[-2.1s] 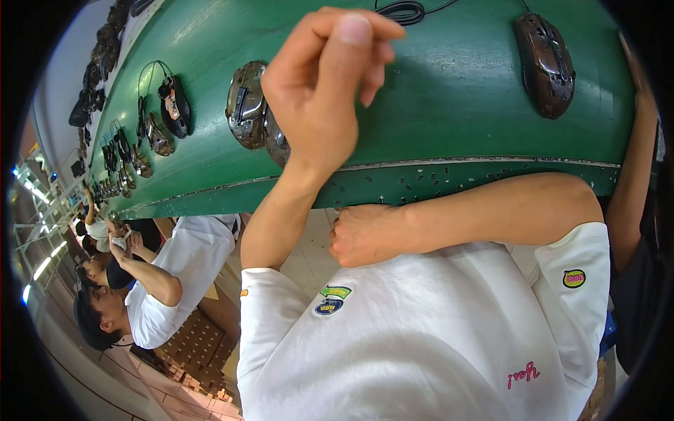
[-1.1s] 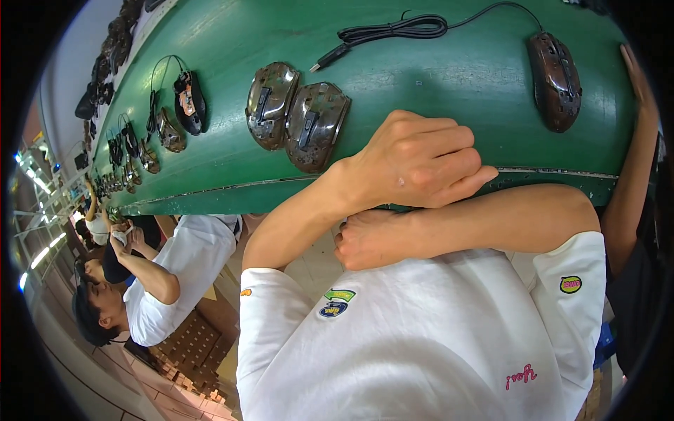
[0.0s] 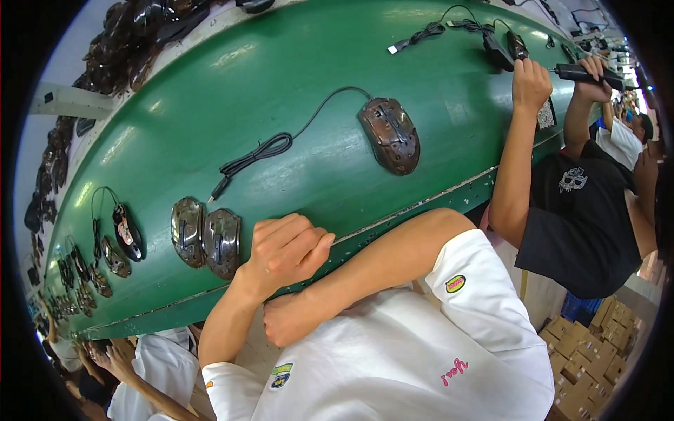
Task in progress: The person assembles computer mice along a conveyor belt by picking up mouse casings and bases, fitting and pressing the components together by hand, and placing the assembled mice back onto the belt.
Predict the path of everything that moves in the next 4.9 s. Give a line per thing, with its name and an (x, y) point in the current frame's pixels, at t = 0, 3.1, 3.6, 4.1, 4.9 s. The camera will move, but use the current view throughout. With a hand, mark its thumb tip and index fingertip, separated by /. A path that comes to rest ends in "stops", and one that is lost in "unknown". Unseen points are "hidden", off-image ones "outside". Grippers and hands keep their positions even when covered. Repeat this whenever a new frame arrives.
left hand: (324, 229)/(316, 243) (318, 237)/(307, 252) (314, 237)/(307, 251) (316, 237)/(308, 252) (291, 228)/(287, 230)

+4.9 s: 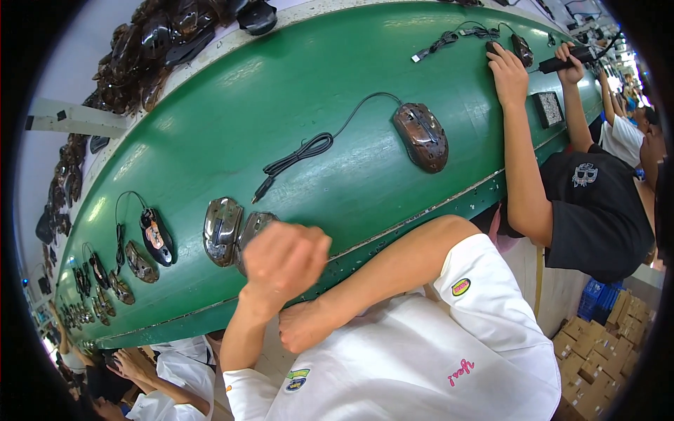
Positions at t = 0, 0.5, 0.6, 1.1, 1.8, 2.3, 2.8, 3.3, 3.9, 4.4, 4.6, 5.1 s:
translucent brown mouse casing: (222, 230) (230, 218) (230, 220) (233, 235) (229, 240) (234, 244) (233, 250) (187, 276) (193, 273) (192, 277) (188, 279) (175, 284)
translucent brown mouse casing: (256, 234) (273, 238) (274, 241) (275, 250) (270, 252) (270, 259) (270, 270) (219, 297) (226, 297) (224, 280) (215, 281) (251, 274)
left hand: (314, 234)/(311, 236) (283, 247)/(258, 208) (287, 250)/(258, 212) (289, 260)/(258, 226) (279, 265)/(251, 239) (274, 269)/(256, 248) (266, 276)/(258, 256) (239, 285)/(219, 277) (253, 273)/(223, 263) (253, 273)/(217, 256) (242, 280)/(216, 258) (224, 280)/(200, 262)
right hand: (297, 340)/(299, 335) (297, 339)/(299, 335) (298, 337)/(299, 334) (302, 331)/(302, 329) (302, 333)/(301, 331) (303, 334)/(303, 332) (302, 337)/(302, 334) (272, 321)/(271, 321) (257, 290)/(236, 258) (271, 254)/(249, 215) (266, 251)/(242, 226) (258, 219)/(251, 238)

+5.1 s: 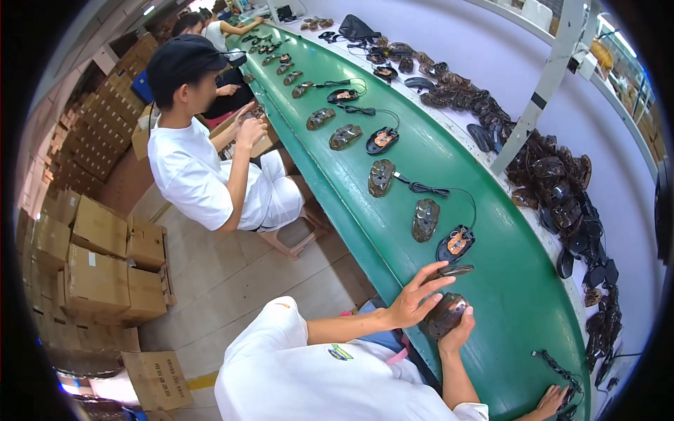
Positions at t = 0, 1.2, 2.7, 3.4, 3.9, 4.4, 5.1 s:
translucent brown mouse casing: (452, 272) (384, 209) (380, 222) stops
translucent brown mouse casing: (445, 316) (451, 312) (472, 295) (462, 320) (460, 329) (457, 340) (456, 344)
black wired mouse base: (455, 244) (455, 244) (472, 296) (462, 320) (461, 328) (460, 338) (459, 342)
left hand: (440, 298)/(453, 282) (396, 231)/(404, 211) (438, 347)/(444, 347) (442, 333)/(465, 291) (433, 352)/(467, 300) (425, 363)/(469, 313) (428, 370)/(470, 318)
right hand: (471, 310)/(450, 304) (450, 318)/(465, 299) (465, 310)/(482, 293) (446, 346)/(473, 321) (442, 358)/(470, 331) (441, 366)/(465, 342) (439, 367)/(465, 344)

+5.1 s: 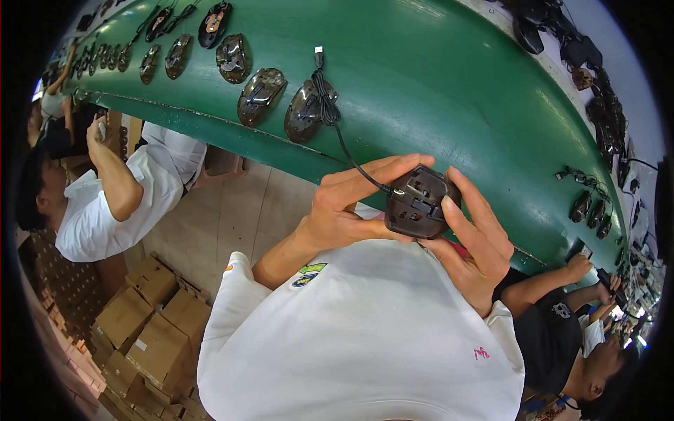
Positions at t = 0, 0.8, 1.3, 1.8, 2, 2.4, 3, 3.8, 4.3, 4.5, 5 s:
translucent brown mouse casing: (422, 202) (427, 187) (407, 204) (402, 222) (399, 224) (388, 222) (381, 229) (388, 232) (458, 132) (502, 125) (495, 129)
black wired mouse base: (420, 205) (427, 197) (409, 211) (404, 226) (399, 228) (386, 224) (377, 231) (387, 235) (457, 134) (500, 127) (494, 131)
left hand: (405, 247)/(419, 159) (376, 213)/(390, 181) (391, 205)/(398, 171) unknown
right hand: (418, 239)/(433, 199) (415, 206)/(436, 168) (405, 209)/(434, 174) (405, 223)/(427, 211) (403, 224)/(422, 213) (384, 219)/(397, 204) (367, 219)/(380, 205) (387, 217)/(391, 207) (469, 153)/(479, 132) (500, 151)/(513, 138) (490, 163)/(497, 149)

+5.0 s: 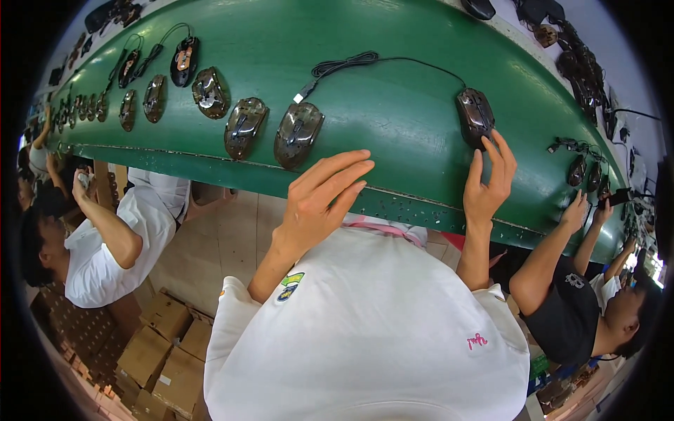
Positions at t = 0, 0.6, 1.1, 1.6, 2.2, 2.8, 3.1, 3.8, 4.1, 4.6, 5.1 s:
translucent brown mouse casing: (244, 128) (244, 128) (244, 128) (244, 128) (245, 134) (251, 138) (249, 141) (309, 157) stops
translucent brown mouse casing: (475, 117) (488, 126) stops
black wired mouse base: (474, 119) (486, 129) stops
translucent brown mouse casing: (298, 135) (298, 135) (279, 128) (283, 131) (241, 128) (246, 135) (245, 138) (311, 152) (314, 154) (318, 152) (322, 156)
left hand: (359, 185)/(370, 164) (323, 173)/(326, 154) (298, 147)/(290, 123) (307, 145)/(289, 117) (265, 146)/(237, 119) (265, 144)/(232, 122) (259, 148)/(227, 129) (323, 179)/(289, 142) (320, 185)/(292, 145) (318, 180)/(288, 134) (337, 184)/(293, 133)
right hand: (474, 153)/(479, 138) (330, 174)/(322, 168) (325, 180)/(315, 175) (327, 175)/(319, 170) (323, 175)/(314, 168) (324, 174)/(314, 168) (323, 175)/(313, 170) (320, 170)/(315, 149) (320, 178)/(315, 146) (324, 178)/(322, 145) (321, 174)/(322, 150)

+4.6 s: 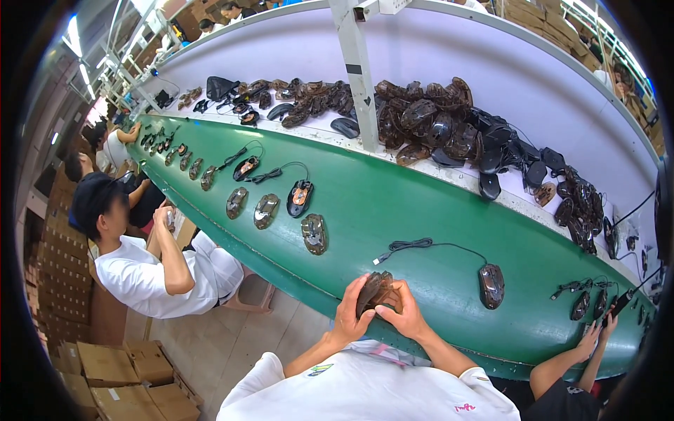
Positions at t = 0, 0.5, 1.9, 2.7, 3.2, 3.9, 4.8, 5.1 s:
translucent brown mouse casing: (369, 295) (369, 297) (374, 295) (375, 287) (427, 94) hidden hidden hidden
translucent brown mouse casing: (380, 294) (381, 297) (384, 293) (386, 287) (432, 91) hidden hidden hidden
left hand: (376, 310)/(366, 278) (385, 316)/(367, 279) (387, 323)/(375, 279) (380, 313)/(364, 277) (375, 304)/(361, 274) (378, 315)/(379, 315) (435, 407)/(441, 409) (414, 399)/(421, 399)
right hand: (379, 310)/(382, 290) (377, 307)/(381, 293) (371, 310)/(383, 297) (376, 302)/(385, 289) (443, 104)/(438, 107) (380, 275)/(378, 271) (349, 297)/(347, 292) (350, 291)/(353, 289)

